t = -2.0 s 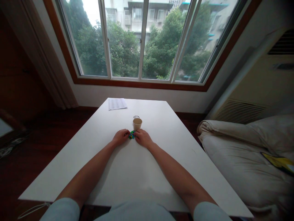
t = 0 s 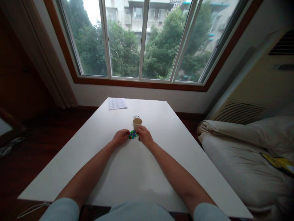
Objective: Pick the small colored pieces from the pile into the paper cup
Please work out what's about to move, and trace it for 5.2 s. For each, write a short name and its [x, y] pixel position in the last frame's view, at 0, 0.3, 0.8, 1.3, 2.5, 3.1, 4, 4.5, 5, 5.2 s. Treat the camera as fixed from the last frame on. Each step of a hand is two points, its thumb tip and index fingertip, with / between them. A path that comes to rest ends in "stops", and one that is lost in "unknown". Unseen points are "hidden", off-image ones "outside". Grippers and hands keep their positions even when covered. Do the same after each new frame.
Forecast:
right hand: [139, 133]/[136, 133] [141, 131]/[137, 130] [139, 131]/[137, 126] [139, 131]/[137, 127] [141, 135]/[142, 134] stops

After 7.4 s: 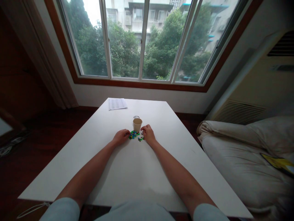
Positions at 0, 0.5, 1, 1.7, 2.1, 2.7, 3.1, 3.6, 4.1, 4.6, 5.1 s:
right hand: [145, 131]/[141, 130] [145, 130]/[142, 131] [145, 131]/[141, 132] [146, 129]/[142, 127] [145, 127]/[142, 126] [145, 127]/[143, 126] [146, 127]/[144, 127] [147, 127]/[144, 123] [142, 128]/[140, 121] [140, 129]/[138, 123] [142, 129]/[141, 130]

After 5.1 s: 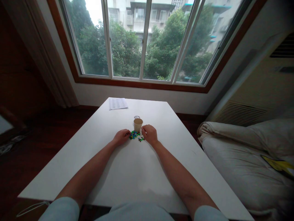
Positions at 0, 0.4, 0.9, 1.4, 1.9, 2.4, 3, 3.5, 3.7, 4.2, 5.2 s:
right hand: [142, 129]/[142, 130] [144, 131]/[146, 132] [144, 134]/[145, 135] [142, 137]/[143, 135] [142, 141]/[142, 135] [144, 138]/[144, 137] [143, 136]/[142, 136] [142, 134]/[142, 135] [142, 132]/[141, 133] [141, 127]/[141, 127] [143, 120]/[142, 120]

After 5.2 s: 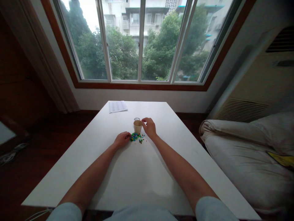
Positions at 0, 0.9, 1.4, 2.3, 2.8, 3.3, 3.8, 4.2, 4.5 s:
left hand: [129, 138]/[131, 138] [129, 138]/[132, 137] [130, 138]/[132, 138] [137, 139]/[135, 132] [137, 142]/[137, 133] [135, 140]/[136, 133] stops
right hand: [143, 122]/[142, 122] [147, 141]/[144, 135] [148, 139]/[147, 133] [143, 139]/[140, 135] [142, 145]/[142, 135] [140, 140]/[141, 132] [141, 141]/[140, 134] [148, 135]/[147, 133] [144, 138]/[142, 135]

